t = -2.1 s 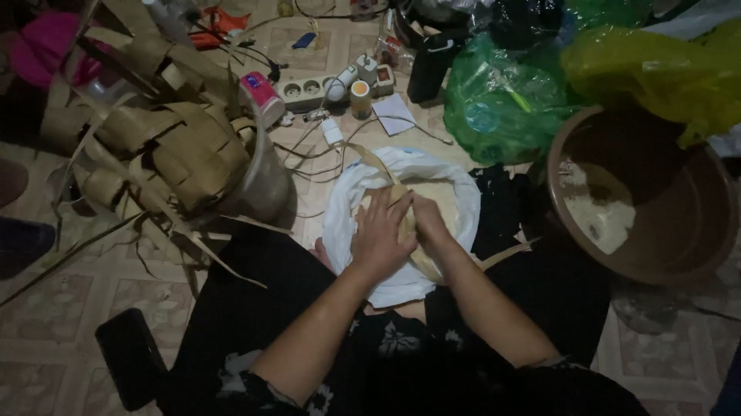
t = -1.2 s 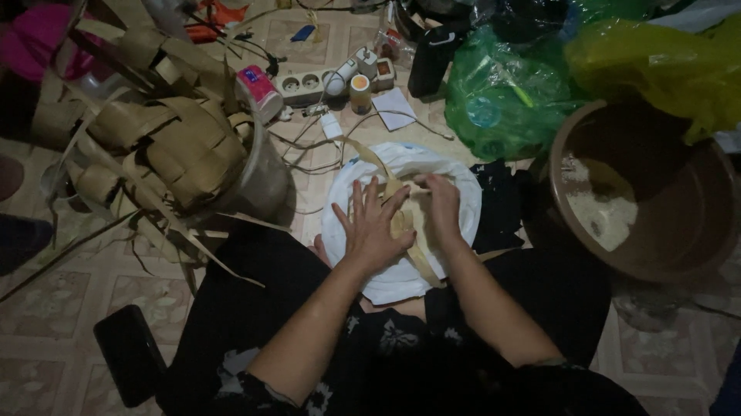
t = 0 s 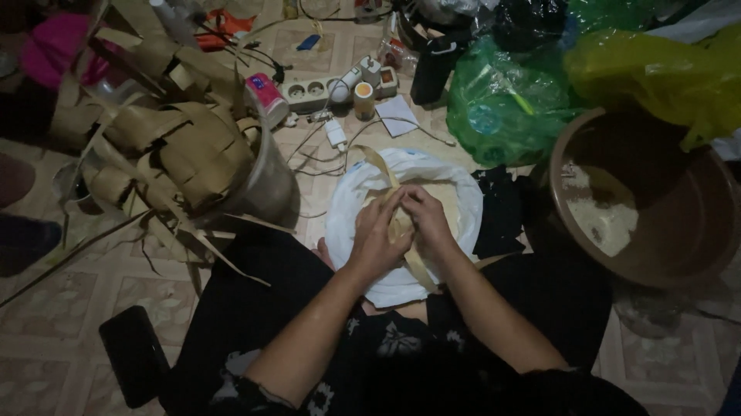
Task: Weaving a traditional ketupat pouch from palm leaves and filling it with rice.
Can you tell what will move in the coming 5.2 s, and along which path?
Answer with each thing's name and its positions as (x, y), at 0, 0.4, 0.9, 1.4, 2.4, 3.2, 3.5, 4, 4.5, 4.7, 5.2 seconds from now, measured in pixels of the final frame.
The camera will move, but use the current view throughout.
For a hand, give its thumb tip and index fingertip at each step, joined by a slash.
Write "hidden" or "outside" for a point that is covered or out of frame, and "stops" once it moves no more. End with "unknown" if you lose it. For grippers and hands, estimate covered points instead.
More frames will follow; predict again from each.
left hand: (413, 232)/(404, 185) (410, 240)/(387, 180) (414, 242)/(388, 181) (419, 249)/(408, 189) (418, 238)/(408, 186) stops
right hand: (404, 196)/(397, 193) (402, 199)/(397, 198) (395, 201)/(394, 187) (391, 219)/(389, 192) (412, 235)/(395, 210) (433, 180)/(425, 183) (414, 201)/(404, 204) (453, 171)/(439, 182) (405, 184)/(406, 192) (418, 179)/(423, 190) (450, 175)/(436, 187)

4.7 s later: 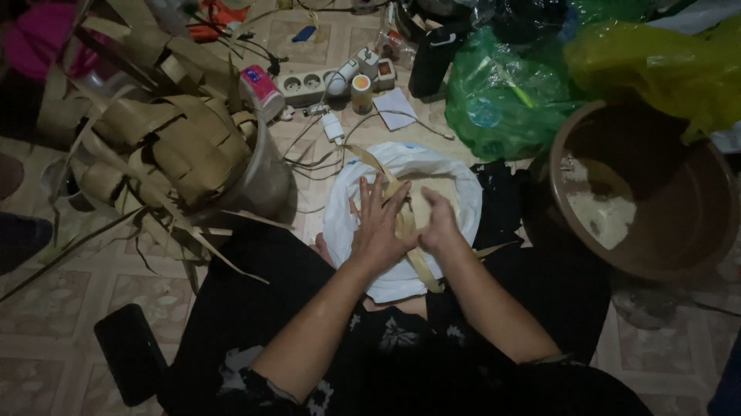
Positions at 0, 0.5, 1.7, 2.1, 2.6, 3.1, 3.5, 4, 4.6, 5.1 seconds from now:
right hand: (417, 174)/(422, 185) (449, 170)/(434, 182) (450, 166)/(430, 179) (405, 193)/(396, 197) (437, 176)/(424, 179) (408, 200)/(398, 202) (447, 178)/(442, 176) (448, 168)/(437, 172) (449, 171)/(435, 176) (434, 169)/(430, 174)

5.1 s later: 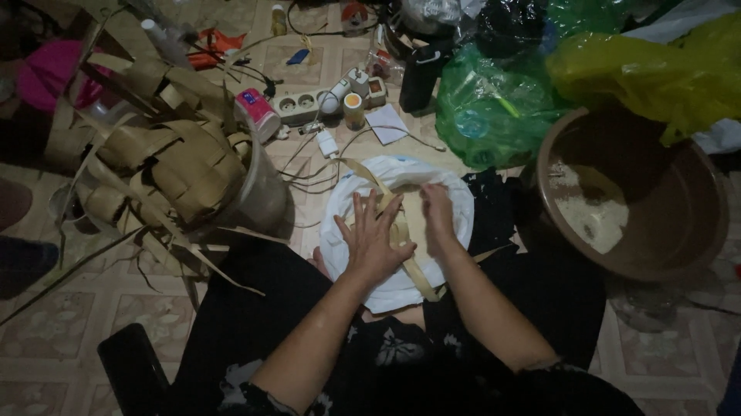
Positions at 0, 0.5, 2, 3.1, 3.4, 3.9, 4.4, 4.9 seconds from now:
right hand: (427, 180)/(424, 185) (437, 188)/(429, 188) (434, 179)/(423, 184) (420, 185)/(411, 189) (394, 186)/(393, 195) (437, 183)/(429, 184) (422, 190)/(414, 190) (388, 232)/(397, 220)

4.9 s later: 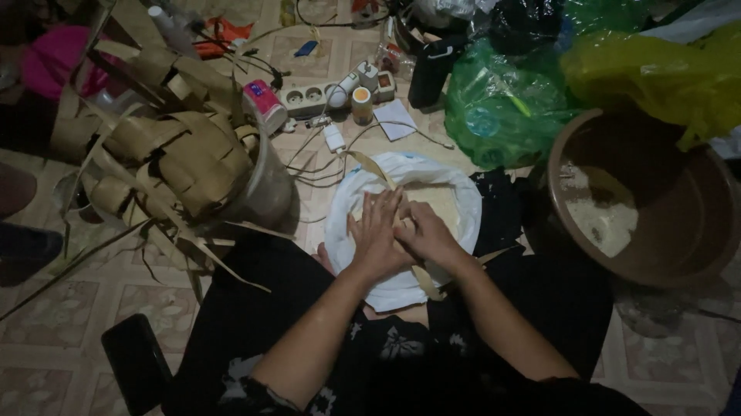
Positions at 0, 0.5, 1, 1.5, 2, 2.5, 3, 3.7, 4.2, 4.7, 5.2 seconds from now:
woven palm-leaf ketupat pouch: (397, 224) (397, 223) (402, 217) (402, 210) (409, 205) (388, 207) (397, 213) (401, 218) (412, 228) (400, 223) (402, 222)
left hand: (429, 250)/(401, 187) (425, 254)/(398, 187) (426, 248)/(394, 184) (423, 242)/(389, 180) (421, 236)/(370, 175) (416, 228)/(367, 175) (427, 240)/(381, 181) (427, 243)/(389, 185) (432, 254)/(414, 198) (424, 244)/(393, 190) (425, 247)/(384, 181)
right hand: (393, 230)/(402, 218) (386, 233)/(393, 217) (405, 220)/(409, 216) (410, 207)/(421, 209) (436, 196)/(427, 199) (402, 207)/(404, 215) (411, 199)/(400, 207) (414, 199)/(401, 206) (422, 189)/(406, 190) (393, 247)/(381, 188) (393, 251)/(389, 191)

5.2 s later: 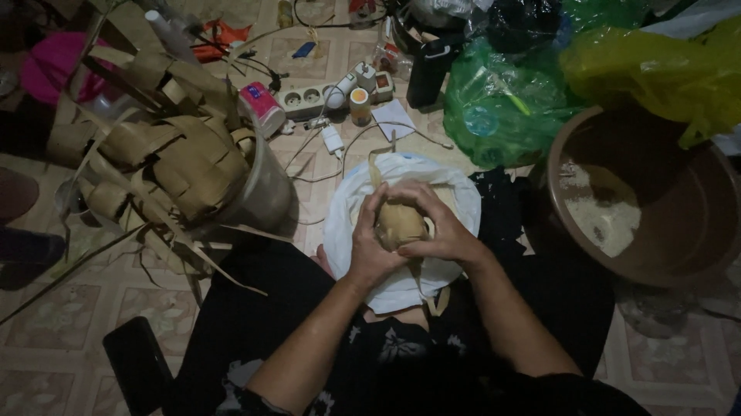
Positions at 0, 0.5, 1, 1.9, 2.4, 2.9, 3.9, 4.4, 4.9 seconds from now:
woven palm-leaf ketupat pouch: (402, 224) (405, 223) (397, 214) (407, 222) (403, 218) (395, 212) (403, 216) (402, 217) (390, 209)
left hand: (426, 249)/(383, 183) (431, 250)/(382, 179) (423, 245)/(378, 183) (435, 256)/(397, 195) (427, 256)/(388, 188) (419, 249)/(375, 181) (428, 249)/(389, 184) (423, 249)/(387, 186) (416, 237)/(368, 181)
right hand: (393, 253)/(389, 193) (392, 249)/(392, 197) (431, 226)/(417, 169) (419, 198)/(407, 202) (418, 193)/(415, 179) (392, 228)/(395, 202) (411, 232)/(400, 210) (416, 211)/(410, 189) (410, 222)/(401, 212)

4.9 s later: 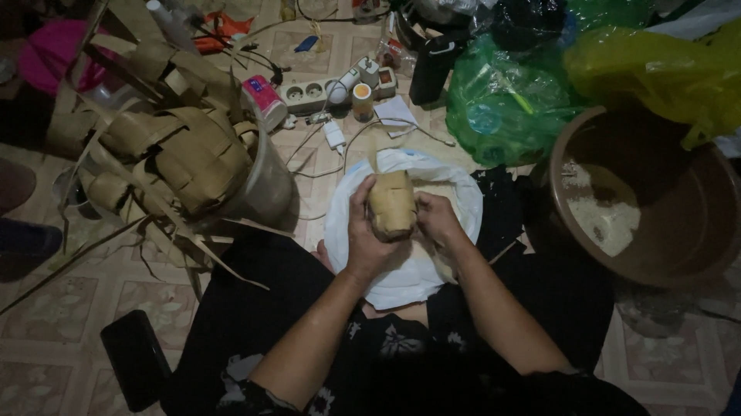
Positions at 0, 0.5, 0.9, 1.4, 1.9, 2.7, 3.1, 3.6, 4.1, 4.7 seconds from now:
woven palm-leaf ketupat pouch: (393, 205) (400, 208) (401, 211) (408, 215) (411, 217) (407, 214) (402, 213) (414, 216) (416, 210) (416, 217)
left hand: (419, 232)/(372, 175) (426, 243)/(382, 176) (426, 242)/(385, 171) (428, 250)/(404, 181) (431, 245)/(409, 181) (434, 244)/(399, 175) (429, 240)/(390, 176) (437, 251)/(397, 176) (433, 244)/(393, 178) (439, 259)/(404, 186)
right hand: (411, 218)/(403, 207) (394, 214)/(397, 192) (408, 205)/(404, 190) (409, 200)/(407, 188) (421, 176)/(414, 173) (417, 190)/(414, 175) (385, 251)/(389, 177) (404, 244)/(403, 190) (416, 212)/(413, 174) (428, 190)/(413, 192)

